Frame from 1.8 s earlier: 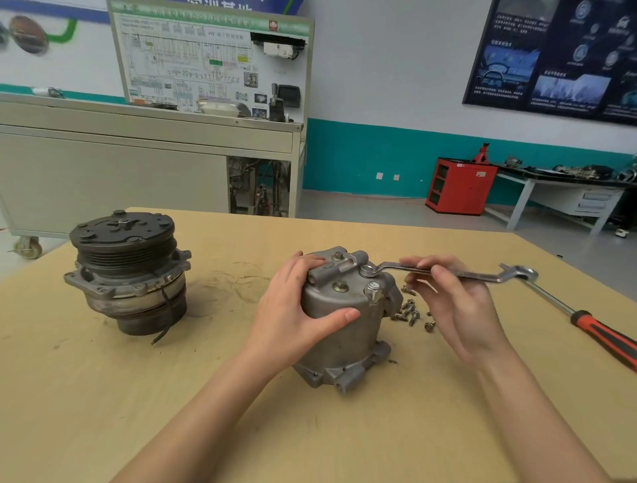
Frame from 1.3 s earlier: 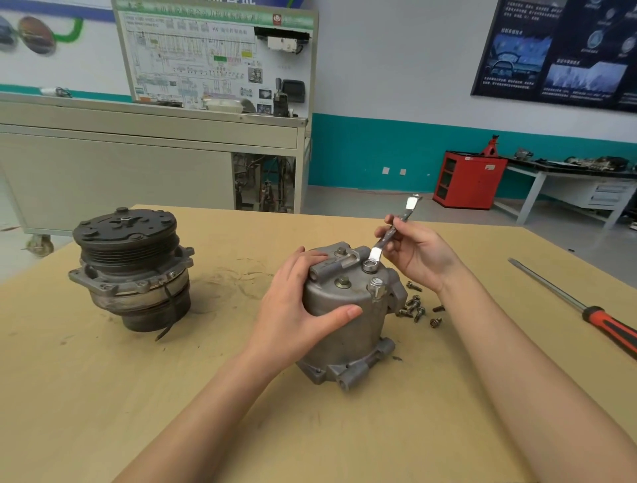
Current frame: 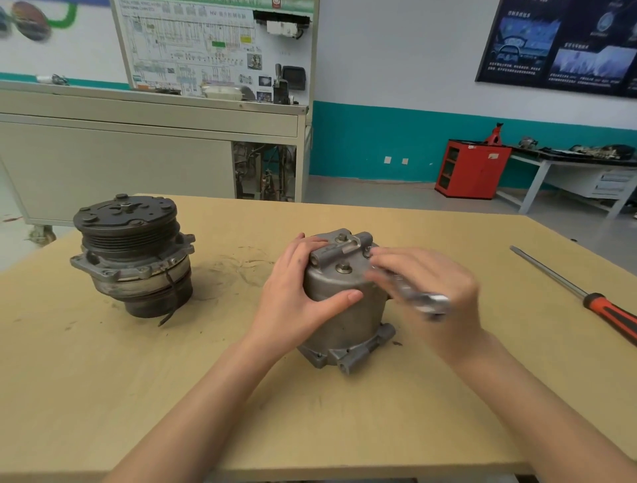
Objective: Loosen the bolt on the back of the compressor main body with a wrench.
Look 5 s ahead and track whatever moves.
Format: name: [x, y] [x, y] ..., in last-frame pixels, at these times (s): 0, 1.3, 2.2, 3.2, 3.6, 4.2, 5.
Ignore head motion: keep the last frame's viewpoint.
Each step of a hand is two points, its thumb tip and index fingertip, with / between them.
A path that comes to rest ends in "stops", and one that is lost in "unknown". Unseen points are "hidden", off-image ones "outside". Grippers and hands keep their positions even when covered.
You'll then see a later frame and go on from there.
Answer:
silver offset ring wrench: [400, 283] [335, 274] [349, 290] [449, 190] [345, 278] [402, 221] [344, 264]
right hand: [367, 267]/[369, 263] [348, 243]/[349, 254] [347, 259]/[358, 259] [422, 180]/[409, 198] [356, 258]/[357, 259] [397, 212]/[388, 217] [358, 246]/[356, 248]

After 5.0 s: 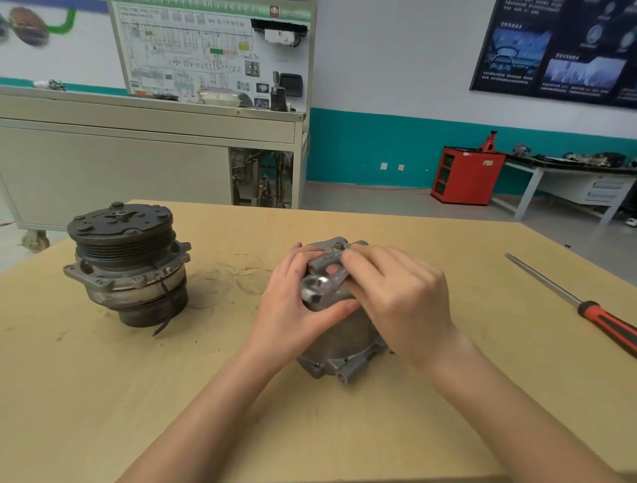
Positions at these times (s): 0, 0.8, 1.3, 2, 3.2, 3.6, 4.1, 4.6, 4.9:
silver offset ring wrench: [340, 274] [453, 244] [363, 299] [413, 238] [347, 285] [385, 289] [392, 230] [441, 211] [355, 273]
right hand: [354, 256]/[352, 258] [442, 232]/[419, 239] [349, 278]/[359, 270] [407, 233]/[403, 233] [352, 264]/[356, 264] [366, 266]/[368, 265] [389, 225]/[385, 213] [411, 204]/[423, 210] [361, 251]/[367, 262]

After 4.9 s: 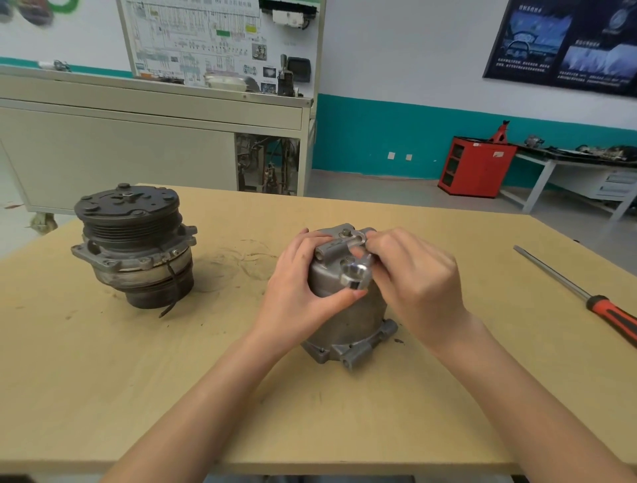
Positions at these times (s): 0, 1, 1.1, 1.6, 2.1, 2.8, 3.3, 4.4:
silver offset ring wrench: [363, 259] [463, 267] [460, 242] [420, 189] [378, 281] [465, 247] [399, 202] [326, 293]
left hand: [368, 287]/[343, 237] [364, 285]/[337, 240] [364, 286]/[338, 240] [366, 288]/[341, 236] [365, 285]/[342, 239] [364, 288]/[340, 237] [366, 288]/[342, 237] [354, 286]/[340, 239]
right hand: [369, 238]/[375, 248] [418, 257]/[417, 253] [435, 240]/[429, 235] [417, 182]/[415, 178] [364, 248]/[378, 249] [434, 240]/[430, 231] [399, 194]/[391, 183] [342, 255]/[345, 267]

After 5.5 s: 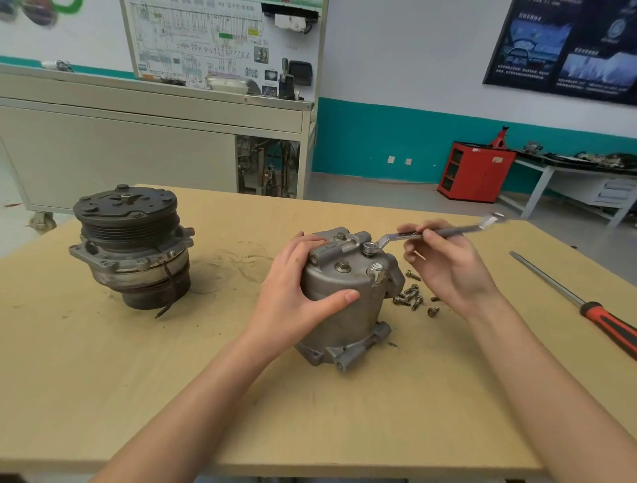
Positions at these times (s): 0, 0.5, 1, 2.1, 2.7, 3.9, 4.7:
silver offset ring wrench: [433, 233] [440, 202] [378, 290] [428, 254] [451, 247] [479, 196] [438, 236]
brass-colored hex bolt: [369, 249] [369, 251] [369, 251] [369, 251] [371, 250] [371, 250] [419, 260]
right hand: [418, 232]/[417, 227] [415, 194]/[403, 199] [362, 265]/[368, 256] [392, 245]/[393, 234] [429, 240]/[426, 238] [448, 193]/[439, 201] [418, 247]/[425, 252]

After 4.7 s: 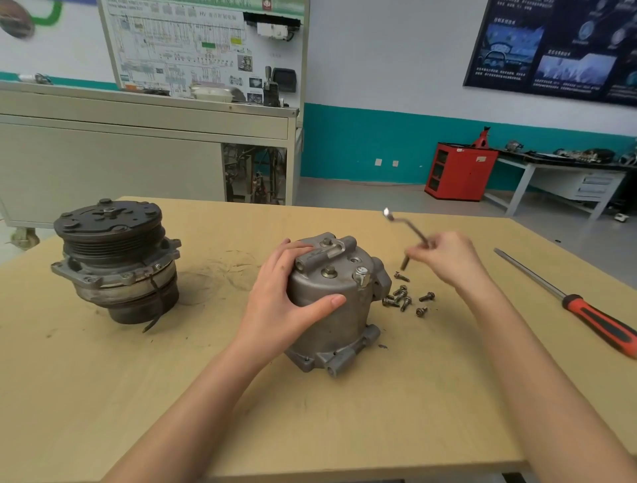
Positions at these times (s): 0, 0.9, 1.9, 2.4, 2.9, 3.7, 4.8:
silver offset ring wrench: [422, 237] [444, 221] [370, 316] [429, 280] [346, 231] [434, 221] [374, 313]
brass-colored hex bolt: [328, 272] [328, 272] [341, 269] [346, 268] [350, 270] [346, 268] [345, 267]
left hand: [345, 296]/[319, 246] [347, 294]/[328, 245] [350, 291]/[343, 262] [356, 293]/[340, 264] [354, 291]/[339, 249] [355, 296]/[308, 222] [351, 291]/[339, 253]
right hand: [404, 249]/[411, 254] [416, 210]/[390, 215] [352, 294]/[358, 273] [473, 278]/[456, 280] [335, 202]/[331, 213] [429, 206]/[420, 209] [353, 318]/[353, 304]

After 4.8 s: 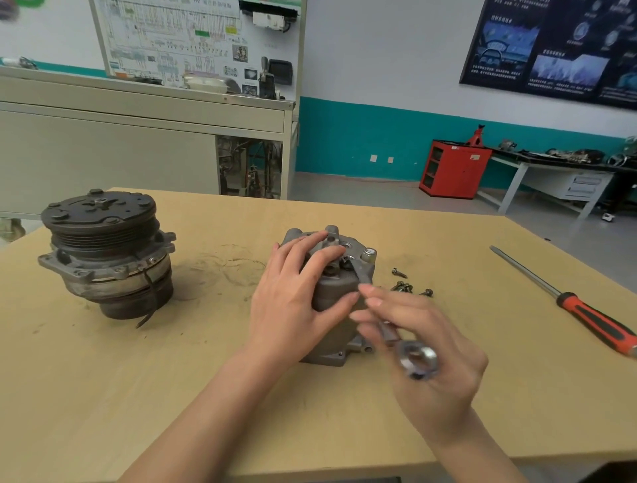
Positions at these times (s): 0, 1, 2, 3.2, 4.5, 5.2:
silver offset ring wrench: [379, 311] [358, 220] [368, 308] [331, 222] [375, 307] [370, 228]
left hand: [353, 287]/[340, 248] [357, 295]/[322, 233] stops
right hand: [358, 315]/[358, 301] [357, 191]/[347, 198] [344, 309]/[370, 298] [314, 199]/[312, 208] [347, 309]/[365, 297] [372, 211]/[366, 210]

